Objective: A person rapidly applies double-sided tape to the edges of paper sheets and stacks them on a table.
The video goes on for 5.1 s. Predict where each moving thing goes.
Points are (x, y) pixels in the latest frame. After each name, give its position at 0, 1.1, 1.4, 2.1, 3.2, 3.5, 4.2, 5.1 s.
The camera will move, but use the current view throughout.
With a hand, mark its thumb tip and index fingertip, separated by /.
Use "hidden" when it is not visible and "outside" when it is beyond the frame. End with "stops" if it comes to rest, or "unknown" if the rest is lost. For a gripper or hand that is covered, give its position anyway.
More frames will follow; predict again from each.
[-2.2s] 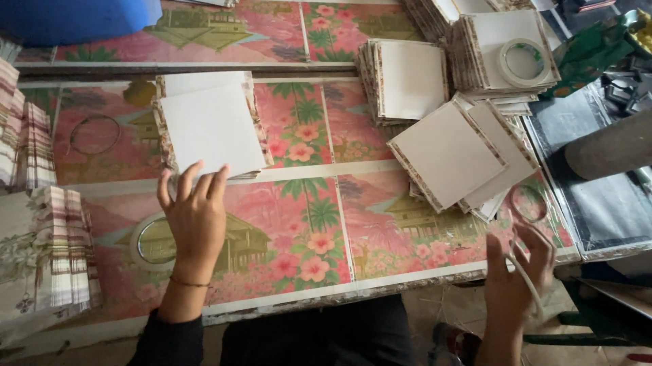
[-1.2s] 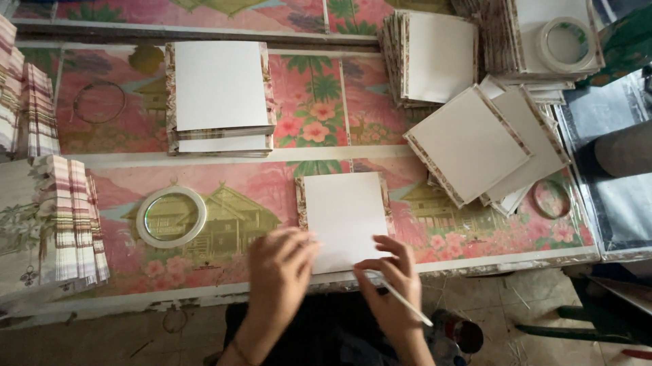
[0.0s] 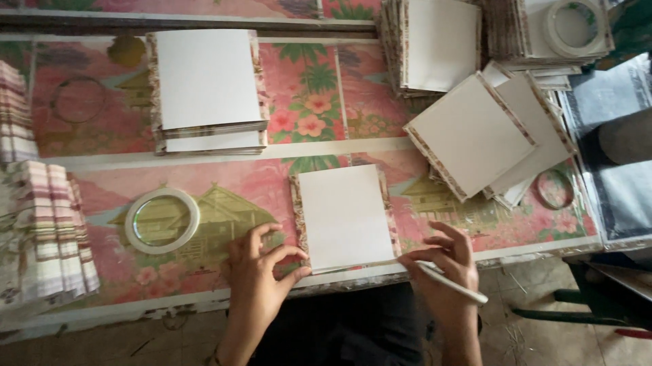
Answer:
white paper sheet with floral edges: (344, 218) (352, 215) (352, 212) (351, 214) (350, 214) (355, 205) (348, 208) (346, 209)
thin white double-sided tape roll: (451, 284) (386, 307) (392, 315) (396, 292) (458, 246) (440, 270) (392, 308) (394, 285)
left hand: (308, 271)/(302, 263) (342, 266)/(336, 256) (336, 271)/(330, 257) (344, 277)/(330, 257) (342, 278)/(329, 261) (307, 252)/(299, 237) (332, 264)/(320, 245) (337, 274)/(320, 246)
right hand: (399, 260)/(405, 257) (348, 279)/(351, 278) (349, 289)/(346, 272) (353, 270)/(356, 269) (414, 229)/(419, 225) (406, 255)/(403, 259) (348, 281)/(344, 265) (351, 264)/(352, 262)

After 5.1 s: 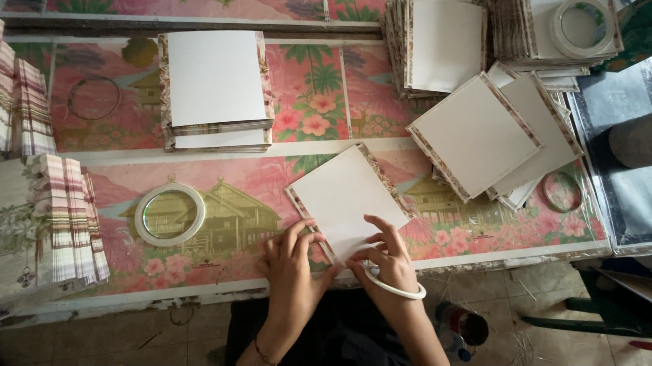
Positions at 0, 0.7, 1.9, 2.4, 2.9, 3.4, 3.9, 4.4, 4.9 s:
white paper sheet with floral edges: (348, 206) (347, 204) (351, 205) (353, 207) (351, 209) (350, 209) (349, 209) (333, 201) (335, 202)
thin white double-sided tape roll: (394, 283) (465, 228) (367, 292) (390, 305) (386, 285) (460, 254) (456, 245) (417, 271) (433, 280)
left hand: (338, 271)/(322, 243) (338, 271)/(323, 244) (325, 252)/(321, 239) (332, 269)/(320, 240) (336, 270)/(321, 241) (332, 273)/(320, 242) (332, 273)/(320, 242) (299, 248)/(283, 221) (375, 250)/(367, 217)
right hand: (352, 261)/(353, 259) (416, 213)/(423, 210) (335, 272)/(336, 266) (349, 274)/(348, 270) (346, 263)/(349, 263) (410, 238)/(415, 233) (415, 228)/(418, 228) (384, 248)/(388, 249) (395, 250)/(396, 245)

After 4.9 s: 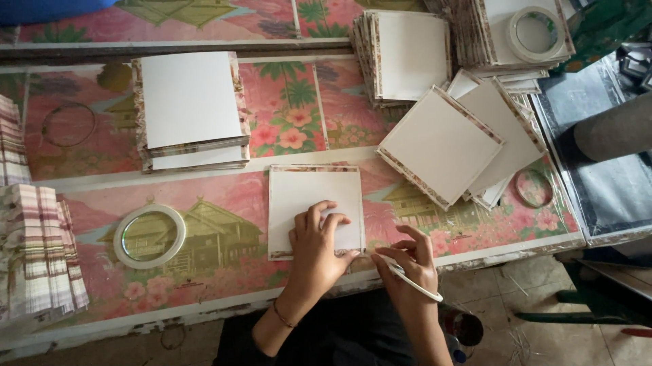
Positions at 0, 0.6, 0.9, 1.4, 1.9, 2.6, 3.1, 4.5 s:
white paper sheet with floral edges: (316, 211) (315, 213) (335, 261) (470, 140) (468, 128) stops
white paper sheet with floral edges: (191, 99) (191, 99) (191, 99) (191, 99) (189, 102) (311, 223) stops
thin white double-sided tape roll: (414, 283) (435, 325) (418, 329) (569, 194) (481, 255) (409, 296) (347, 301) (418, 263)
left hand: (357, 257)/(346, 225) (365, 266)/(351, 216) (383, 342)/(370, 264) (295, 239)/(268, 197) (231, 164)/(216, 115) (344, 269)/(337, 250) (282, 277)/(278, 266) (286, 287)/(279, 269)
right hand: (375, 255)/(376, 251) (395, 285)/(399, 279) (376, 303)/(393, 286) (548, 155)/(578, 153) (444, 216)/(473, 201) (373, 261)/(364, 255) (299, 286)/(299, 283) (374, 250)/(378, 249)

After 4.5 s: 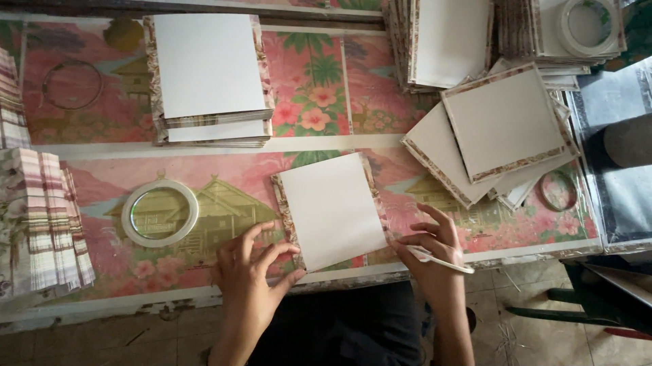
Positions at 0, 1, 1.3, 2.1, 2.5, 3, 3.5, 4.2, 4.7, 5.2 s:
white paper sheet with floral edges: (331, 212) (349, 203) (371, 211) (373, 211) (373, 211) (373, 211) (374, 210) (365, 216) (368, 208) (368, 207)
thin white double-sided tape roll: (441, 261) (412, 287) (374, 294) (404, 294) (403, 293) (467, 274) (472, 257) (404, 295) (386, 312) (394, 300)
left hand: (301, 275)/(295, 258) (302, 238)/(289, 218) (340, 251)/(339, 241) (339, 271)/(339, 240) (352, 269)/(338, 238) (343, 273)/(335, 242) (343, 273)/(336, 240) (320, 240)/(305, 214) (331, 254)/(327, 248) (334, 269)/(330, 258)
right hand: (394, 244)/(399, 243) (379, 270)/(381, 265) (344, 272)/(347, 268) (362, 265)/(364, 266) (357, 265)/(361, 265) (416, 250)/(420, 246) (432, 238)/(436, 238) (374, 284)/(373, 281) (340, 284)/(343, 258) (354, 270)/(355, 267)

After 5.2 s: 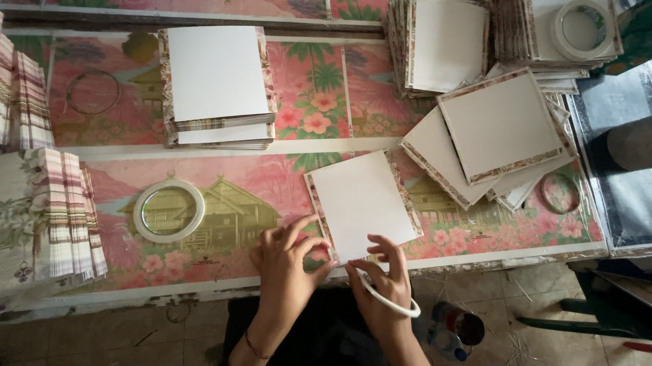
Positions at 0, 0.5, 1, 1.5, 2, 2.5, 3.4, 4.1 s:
thin white double-sided tape roll: (389, 296) (389, 287) (420, 278) (464, 258) (439, 277) (369, 293) (389, 275) (459, 244)
left hand: (332, 266)/(327, 255) (340, 268)/(328, 257) (331, 265)/(324, 257) (333, 267)/(323, 258) (306, 238)/(291, 218) (326, 246)/(323, 242) (336, 266)/(326, 243) (333, 267)/(325, 245)
right hand: (350, 266)/(351, 264) (347, 261)/(352, 261) (371, 255)/(383, 242) (422, 233)/(426, 234) (401, 256)/(401, 254) (330, 269)/(335, 254) (348, 259)/(353, 256) (414, 226)/(419, 224)

